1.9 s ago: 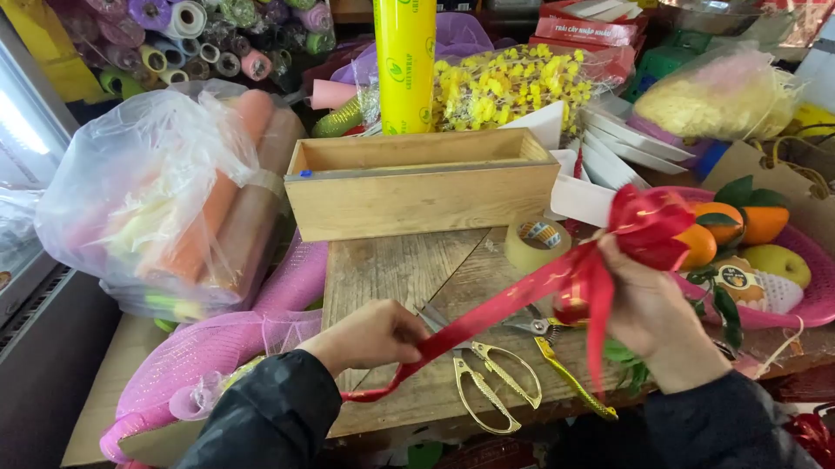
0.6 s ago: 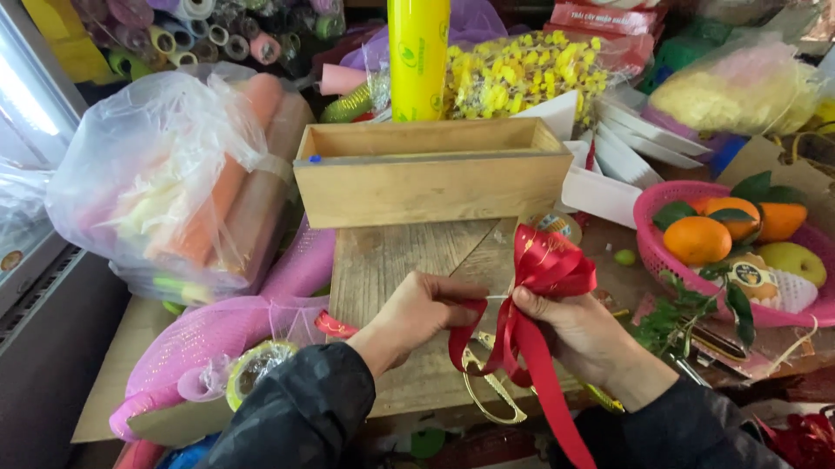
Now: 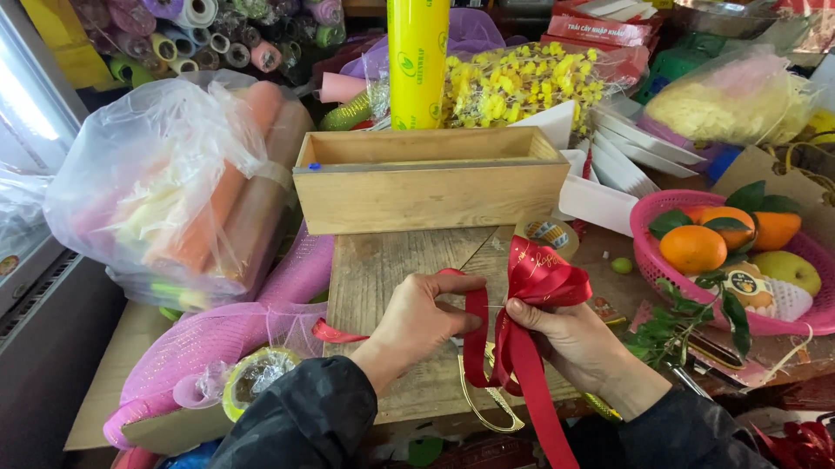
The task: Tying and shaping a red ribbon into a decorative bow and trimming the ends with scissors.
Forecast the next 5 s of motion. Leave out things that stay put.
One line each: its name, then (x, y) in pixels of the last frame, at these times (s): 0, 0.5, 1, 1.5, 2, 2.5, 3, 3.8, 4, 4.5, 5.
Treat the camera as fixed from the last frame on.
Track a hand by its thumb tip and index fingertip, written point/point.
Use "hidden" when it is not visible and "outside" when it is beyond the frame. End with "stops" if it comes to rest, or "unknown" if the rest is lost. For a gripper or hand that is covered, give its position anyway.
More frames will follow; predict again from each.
red ribbon bow: (524, 298) (523, 299) (518, 305) (524, 295) (515, 304) (503, 297) (488, 288) (372, 262) (381, 273) (407, 298) (400, 287)
left hand: (478, 324)/(488, 284) (475, 320)/(485, 281) (484, 323)/(494, 282) (495, 319)/(504, 271) (488, 325)/(499, 270) (501, 303)/(486, 300) (483, 298)/(472, 293) (363, 260)/(361, 263) (377, 272)/(371, 272) (408, 300)/(405, 296) (400, 284)/(392, 284)
right hand: (509, 304)/(514, 300) (504, 306)/(510, 304) (499, 308)/(500, 307) (513, 296)/(509, 294) (499, 311)/(496, 304) (488, 293)/(477, 288) (490, 293)/(490, 291) (435, 454)/(409, 406) (425, 393)/(415, 390) (473, 364)/(476, 368) (406, 391)/(399, 396)

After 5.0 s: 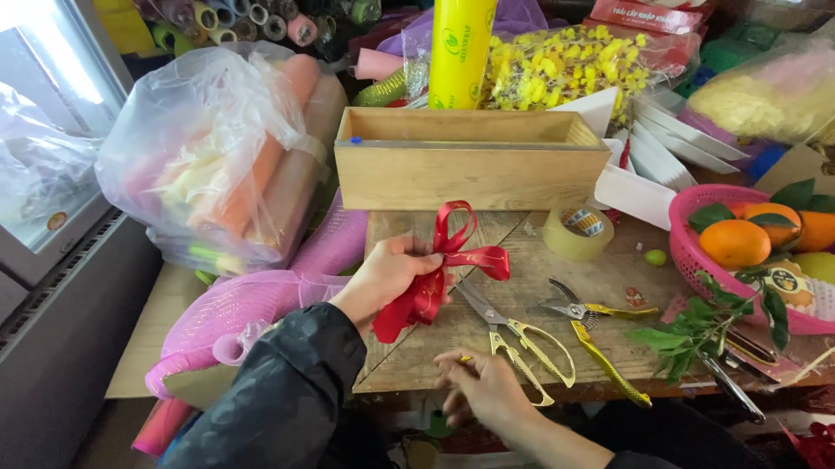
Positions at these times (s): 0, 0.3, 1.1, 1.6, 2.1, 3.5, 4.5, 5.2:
red ribbon bow: (441, 263) (465, 265) (430, 234) (421, 235) (427, 241) (453, 249) (458, 244) (480, 256)
yellow-handled pruning shears: (583, 319) (583, 323) (583, 329) (518, 325) (531, 316) (650, 294) stops
gold twist tie: (463, 361) (480, 316) (440, 304) (433, 303) (438, 280) (474, 259) (473, 252) (453, 264)
left hand: (440, 260)/(433, 260) (466, 266)/(461, 263) (426, 233)/(420, 232) (417, 233)/(411, 231) (428, 239)/(422, 241) (453, 249)/(448, 245) (457, 239)/(451, 244) (457, 262)/(459, 256)
right hand: (440, 363)/(432, 367) (504, 268)/(486, 283) (606, 377)/(597, 315) (551, 354)/(520, 300) (540, 339)/(546, 317) (490, 264)/(483, 278) (491, 265)/(478, 251) (465, 264)/(449, 235)

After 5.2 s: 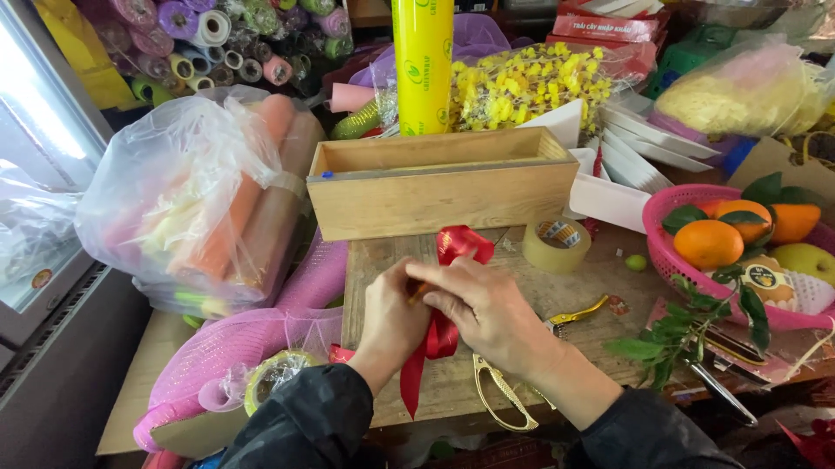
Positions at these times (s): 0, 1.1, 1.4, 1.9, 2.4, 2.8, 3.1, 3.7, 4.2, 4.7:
red ribbon bow: (446, 280) (443, 265) (447, 269) (451, 274) (472, 285) (477, 299) (486, 304) (475, 274) (489, 290) (498, 311)
gold twist tie: (420, 290) (462, 260) (465, 264) (472, 265) (479, 265) (483, 275) (497, 265) (483, 284) (484, 285) (502, 310)
left hand: (429, 286)/(431, 280) (443, 259)/(441, 254) (441, 258)/(442, 255) (451, 262)/(449, 260) (472, 282)/(465, 246) (484, 289)/(478, 268) (499, 302)/(493, 282) (469, 286)/(489, 276) (499, 291)/(496, 274) (498, 326)/(502, 288)
right hand: (425, 291)/(406, 264) (482, 262)/(467, 258) (464, 276)/(464, 253) (465, 283)/(449, 282) (491, 271)/(485, 271) (499, 274)/(490, 275) (496, 270)/(493, 264) (511, 285)/(498, 284) (509, 271)/(500, 259) (519, 260)/(533, 250)

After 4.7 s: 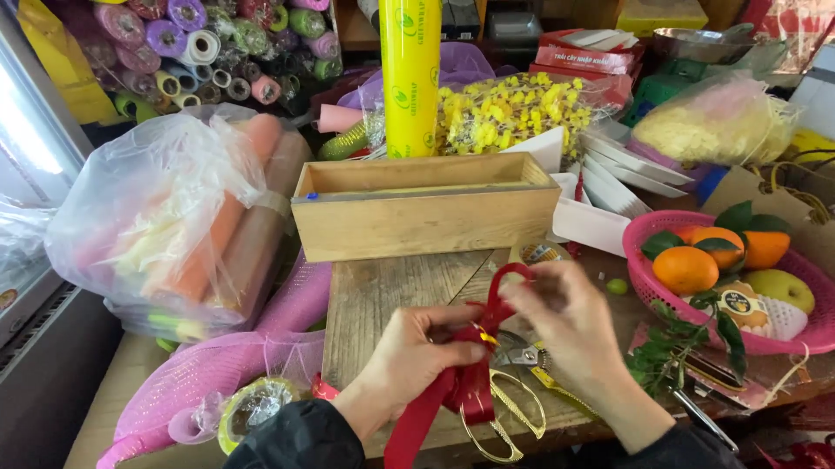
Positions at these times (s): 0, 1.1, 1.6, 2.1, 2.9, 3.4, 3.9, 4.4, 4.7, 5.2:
red ribbon bow: (484, 339) (471, 327) (476, 324) (479, 322) (482, 342) (499, 341) (490, 329) (483, 314) (482, 314) (476, 328)
gold twist tie: (488, 337) (476, 314) (482, 312) (492, 326) (512, 305) (512, 316) (498, 307) (500, 316) (494, 310) (485, 324)
left hand: (485, 354)/(488, 315) (471, 325)/(476, 321) (470, 321)/(476, 321) (474, 327)/(484, 327) (485, 334)/(491, 327) (492, 345)/(498, 327) (481, 331)/(485, 316) (474, 325)/(474, 307) (480, 331)/(482, 316) (477, 326)/(469, 320)
right hand: (504, 287)/(518, 276) (488, 326)/(484, 307) (506, 317)/(494, 307) (495, 315)/(482, 326) (508, 314)/(503, 332) (530, 312)/(513, 302) (524, 316)/(514, 291) (549, 295)/(536, 257) (500, 320)/(495, 303) (508, 319)/(511, 271)

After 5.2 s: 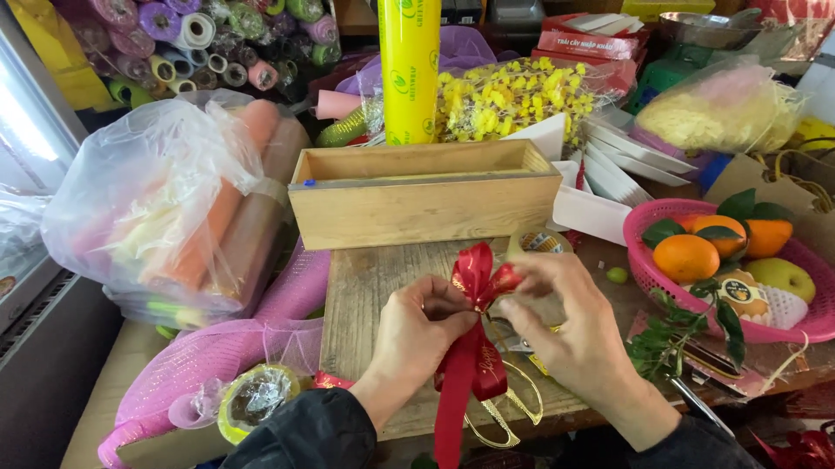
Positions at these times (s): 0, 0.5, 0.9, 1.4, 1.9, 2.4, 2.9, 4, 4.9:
red ribbon bow: (475, 317) (445, 320) (419, 308) (434, 298) (476, 289) (477, 304) (468, 315) (499, 293) (505, 277)
gold twist tie: (484, 313) (449, 326) (428, 287) (434, 295) (477, 289) (478, 304) (470, 311) (499, 292) (506, 276)
left hand: (475, 315)/(467, 309) (429, 330)/(436, 315) (416, 294)/(407, 291) (421, 298)/(417, 282) (460, 290)/(434, 268) (464, 308)/(444, 314) (474, 322)/(466, 304) (452, 309)/(451, 291) (409, 363)/(413, 361)
right hand: (507, 308)/(510, 260) (492, 291)/(492, 292) (478, 304)/(485, 308) (476, 301)/(461, 289) (489, 289)/(483, 258) (480, 299)/(490, 290) (509, 275)/(514, 277) (524, 292)/(514, 289) (530, 263)/(520, 253)

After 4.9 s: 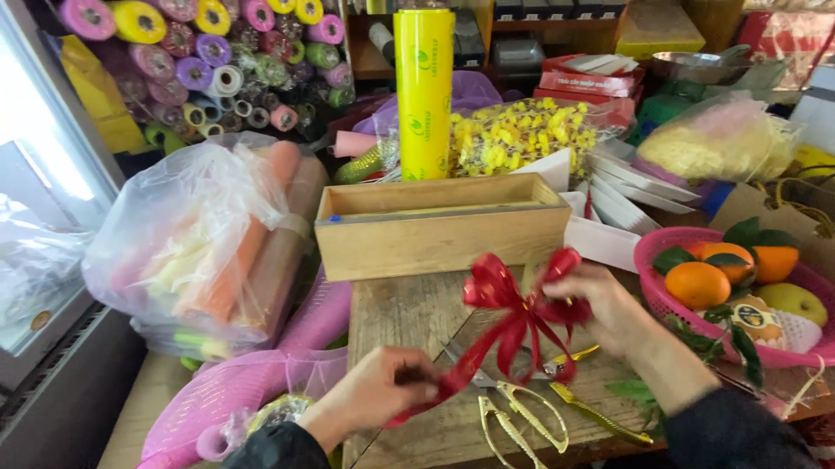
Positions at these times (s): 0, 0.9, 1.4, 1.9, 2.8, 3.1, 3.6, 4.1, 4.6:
red ribbon bow: (524, 306) (385, 334) (432, 325) (447, 308) (463, 324) (466, 315) (469, 320) (449, 330) (463, 307)
gold-handled scissors: (502, 396) (498, 410) (526, 373) (521, 391) (518, 398) (519, 398) (520, 397) (515, 393) (509, 389)
left hand: (435, 392)/(439, 389) (403, 372)/(408, 353) (434, 332)/(428, 277) (449, 323)/(432, 260) (472, 344)/(462, 273) (471, 342)/(460, 274) (473, 347)/(461, 276) (457, 326)/(450, 271) (450, 312)/(454, 264)
right hand: (548, 292)/(537, 283) (510, 426)/(507, 424) (575, 422)/(551, 388) (542, 425)/(513, 395) (542, 404)/(533, 394) (537, 427)/(527, 397) (527, 415)/(520, 420) unknown

